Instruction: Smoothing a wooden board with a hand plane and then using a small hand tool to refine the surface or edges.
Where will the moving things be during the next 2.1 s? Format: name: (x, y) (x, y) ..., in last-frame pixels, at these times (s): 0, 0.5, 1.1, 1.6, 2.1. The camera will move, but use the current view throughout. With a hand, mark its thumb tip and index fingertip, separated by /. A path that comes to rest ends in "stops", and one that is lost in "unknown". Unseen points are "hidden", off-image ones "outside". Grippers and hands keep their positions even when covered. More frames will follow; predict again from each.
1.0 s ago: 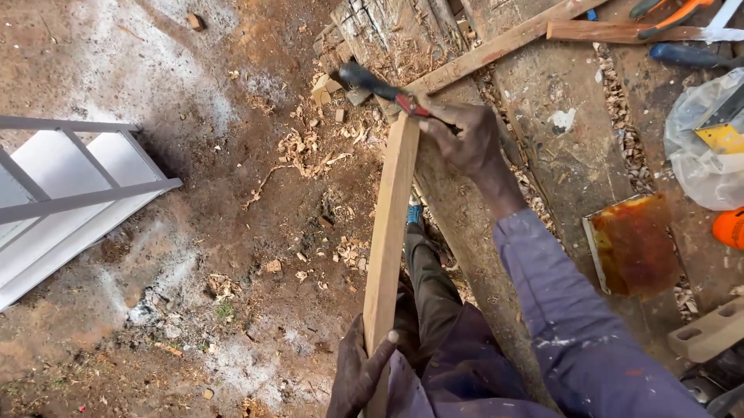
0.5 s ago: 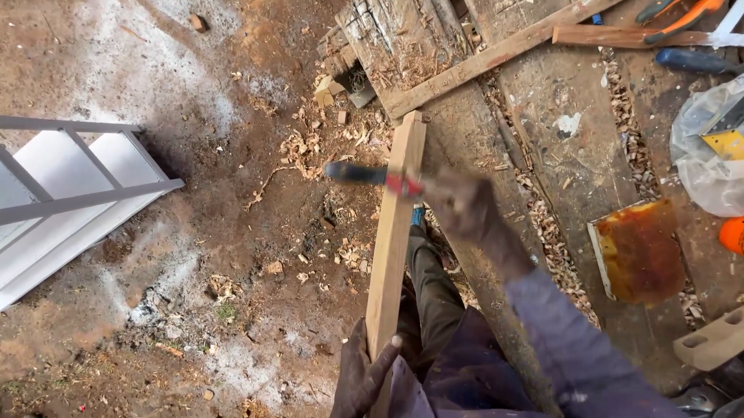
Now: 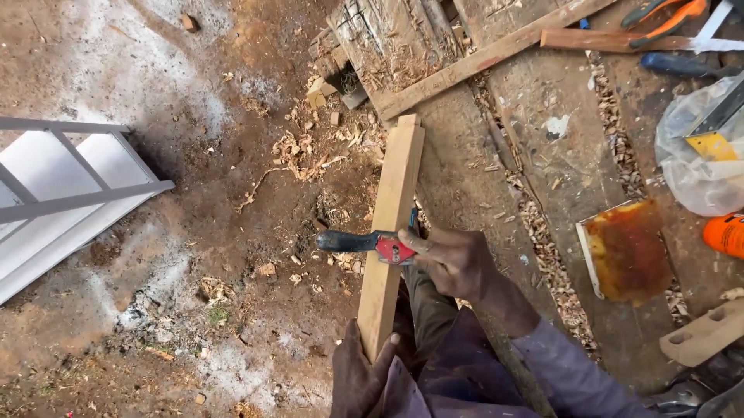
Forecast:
light wooden board with tenon: (389, 238) (391, 238) (389, 242) (386, 237) (375, 252)
red and black spokeshave: (389, 246) (409, 179) (434, 115) (490, 254) (548, 247)
left hand: (396, 338)/(366, 331) (397, 337)/(367, 336) (392, 333)/(354, 323) (383, 339)/(354, 318) (380, 352)/(342, 333)
right hand: (419, 244)/(406, 231) (435, 187)/(432, 192) (457, 134)/(453, 111) (502, 281)/(490, 274) (553, 272)/(529, 265)

